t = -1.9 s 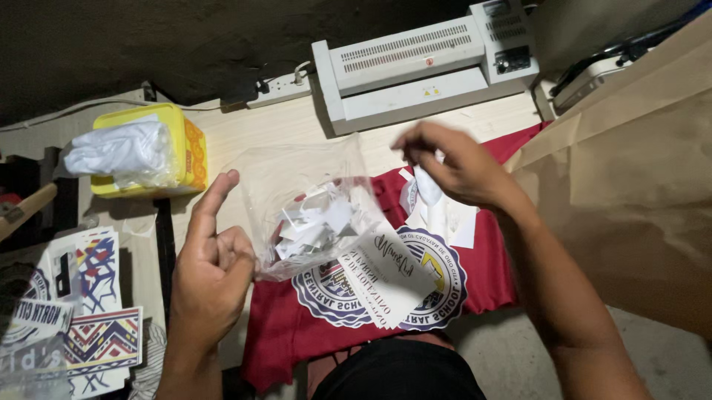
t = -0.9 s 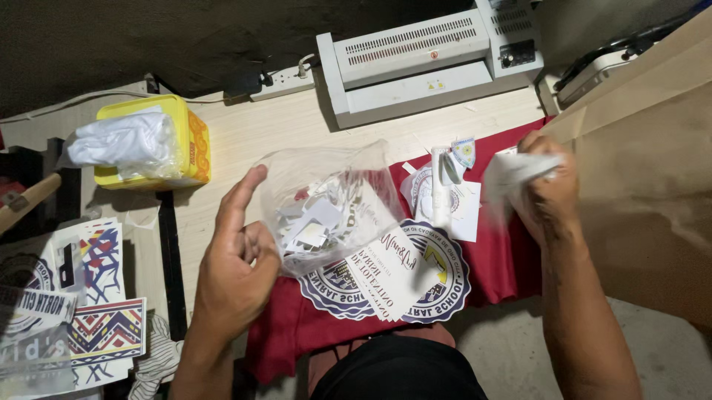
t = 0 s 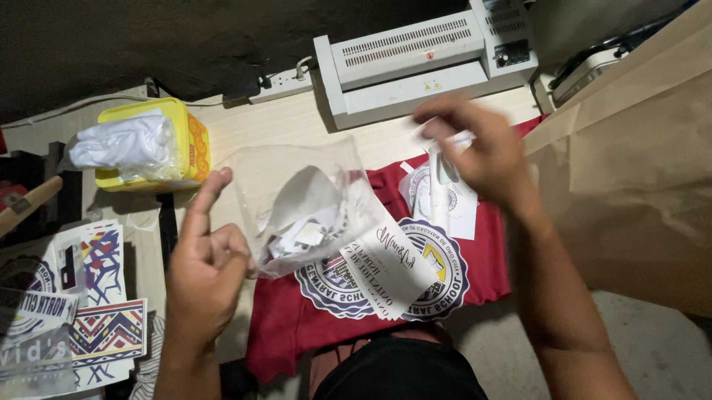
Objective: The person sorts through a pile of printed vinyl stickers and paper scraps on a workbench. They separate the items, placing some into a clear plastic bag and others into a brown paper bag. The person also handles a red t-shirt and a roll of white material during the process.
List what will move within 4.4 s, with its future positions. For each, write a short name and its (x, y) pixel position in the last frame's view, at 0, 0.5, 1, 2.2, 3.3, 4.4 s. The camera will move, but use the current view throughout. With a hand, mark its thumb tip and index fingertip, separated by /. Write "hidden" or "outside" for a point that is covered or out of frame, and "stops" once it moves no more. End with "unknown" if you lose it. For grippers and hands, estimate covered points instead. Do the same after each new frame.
clear plastic bag of scraps: (303, 207) (298, 208) (302, 208) (307, 214) (346, 191) (329, 97)
left hand: (246, 253)/(219, 176) (250, 258)/(222, 181) (252, 260)/(226, 182) (256, 258)/(237, 180) (207, 188)/(214, 141) (267, 280)/(256, 258)
right hand: (435, 136)/(429, 119) (429, 208)/(454, 190) (434, 207)/(453, 189) (441, 190)/(451, 170) (377, 145)/(379, 133) (364, 49)/(361, 16)

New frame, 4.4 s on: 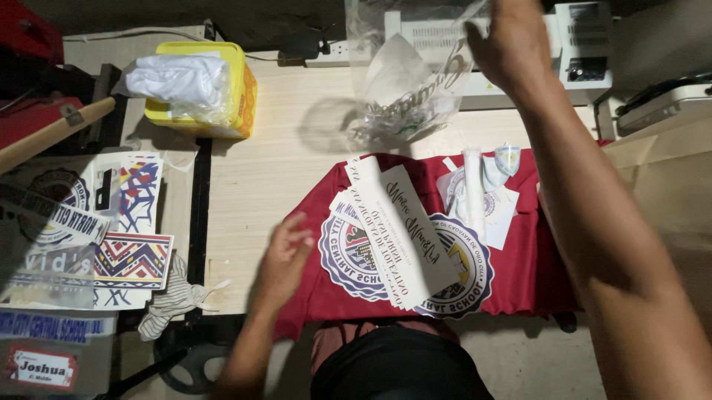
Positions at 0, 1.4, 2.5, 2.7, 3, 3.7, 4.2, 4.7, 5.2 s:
stack of Music Ministry transfer sheets: (409, 236) (392, 235) (395, 234) (392, 235) (372, 232) (346, 257) (326, 271) (292, 239) (272, 266)
narrow parish text transfer strips: (365, 189) (365, 189) (365, 189) (365, 189) (365, 189) (365, 189) (365, 189) (374, 215) (366, 211)
left hand: (309, 241)/(301, 217) (382, 271)/(381, 252) (391, 277)/(388, 257) (390, 277)/(387, 257) (388, 274)/(384, 258) (335, 268)/(343, 258) (325, 274)/(317, 255) (305, 269)/(307, 268) (282, 289)/(283, 276)
right hand: (471, 27)/outside (395, 286)/(390, 261) (416, 246)/(425, 229) (414, 253)/(414, 234) (403, 270)/(396, 247) (380, 272)/(371, 257) (368, 262)/(365, 242) (382, 200)/(392, 185) (370, 181)/(381, 172)

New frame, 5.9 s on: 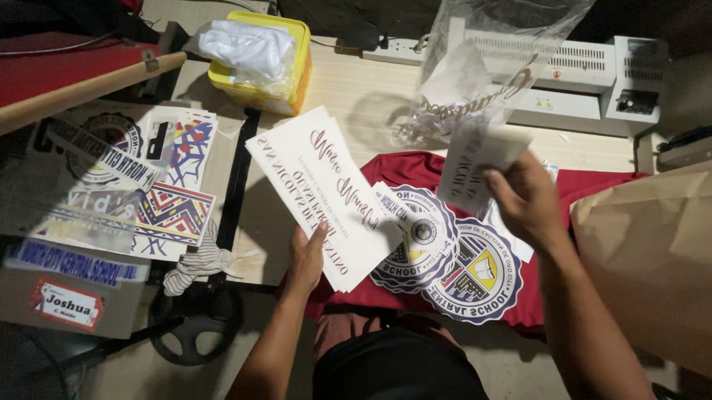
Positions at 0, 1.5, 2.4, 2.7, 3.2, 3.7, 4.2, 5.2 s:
stack of Music Ministry transfer sheets: (323, 198) (384, 182) (394, 220) (396, 205) (334, 192) (161, 199) (151, 157) (112, 150)
narrow parish text transfer strips: (478, 167) (396, 202) hidden hidden hidden hidden hidden hidden
left hand: (324, 225)/(326, 217) (335, 198)/(340, 190) (349, 241)/(347, 231) (340, 233)/(339, 230) (245, 223)/(266, 210) (142, 224)/(125, 210) (93, 161)/(82, 156) (349, 248)/(344, 226)
right hand: (484, 174)/(483, 157) (435, 221)/(429, 225) (443, 232)/(441, 216) (454, 217)/(453, 206) (388, 220)/(387, 210) (272, 239)/(270, 226) (342, 259)/(340, 254) (423, 228)/(433, 226)

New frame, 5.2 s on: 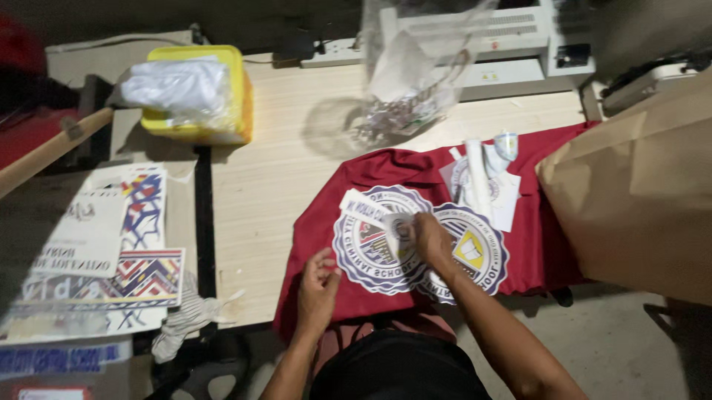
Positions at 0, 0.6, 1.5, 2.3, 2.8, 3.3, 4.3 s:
small square school logo transfer: (403, 231) (394, 249) (409, 250) (414, 244) (443, 234) (422, 258) (209, 303)
small square school logo transfer: (495, 191) (507, 194) (505, 187) (539, 171) (456, 234) (421, 258) (214, 299)
left hand: (340, 270)/(329, 250) (383, 247)/(389, 244) (396, 248)/(403, 243) (398, 243)/(404, 234) (437, 233)/(438, 220) (405, 244)/(398, 220) (197, 283)/(220, 281)
right hand: (406, 228)/(416, 223) (502, 191)/(516, 193) (493, 188)/(516, 177) (555, 177)/(560, 171) (464, 226)/(463, 209) (438, 230)/(425, 220) (265, 241)/(268, 257)

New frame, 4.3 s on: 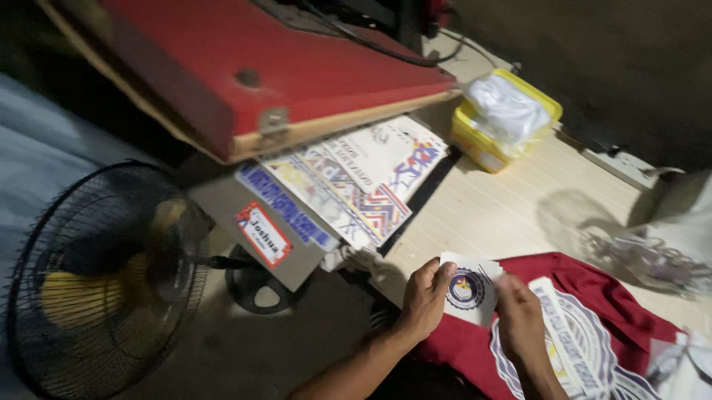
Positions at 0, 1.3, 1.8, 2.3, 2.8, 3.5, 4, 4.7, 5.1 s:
small square school logo transfer: (467, 289) (354, 150) stops
small square school logo transfer: (467, 289) (354, 150) stops
blue school name transfer strips: (565, 339) (561, 333) (553, 337) (538, 375) (547, 360) (543, 336) (457, 276) (343, 170) (352, 160)
left hand: (454, 263)/(456, 273) (452, 240)/(459, 226) (500, 349)/(500, 339) (560, 348)/(563, 346) (567, 353)/(572, 358) (546, 286)/(540, 256) (440, 242)/(441, 222) (323, 150)/(322, 157) (317, 142)/(308, 145)
right hand: (504, 276)/(486, 286) (559, 356)/(584, 342) (545, 355)/(560, 355) (520, 390)/(516, 373) (530, 380)/(527, 365) (582, 360)/(541, 348) (481, 315)/(470, 300) (426, 287)/(419, 282) (438, 291)/(431, 285)

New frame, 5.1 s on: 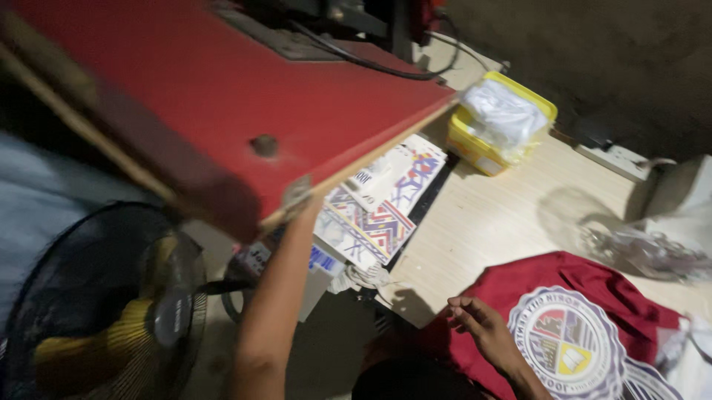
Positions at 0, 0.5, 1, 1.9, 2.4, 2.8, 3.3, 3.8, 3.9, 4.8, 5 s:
large round school seal transfer: (565, 344) (556, 358) (556, 367) outside outside outside (579, 371) (449, 269) (421, 248) (338, 172) (340, 169)
large round school seal transfer: (634, 383) (634, 383) (634, 383) outside outside outside (584, 374) (450, 270) (422, 250) (338, 172) (340, 169)
left hand: (321, 163)/(312, 167) (446, 282)/(440, 280) (525, 377)/(519, 346) (551, 391)/(558, 376) outside/(578, 371) (574, 382)/(595, 377) (547, 342)/(530, 343) (396, 278)/(399, 261) (372, 264)/(374, 247) (295, 189)/(287, 190) (296, 186)/(293, 189)
right hand: (459, 312)/(451, 305) (529, 371)/(532, 373) (606, 381)/(638, 373) outside outside outside outside/(648, 399) (525, 308)/(515, 296) (516, 309)/(505, 294) (490, 304)/(482, 293) (514, 324)/(507, 314)

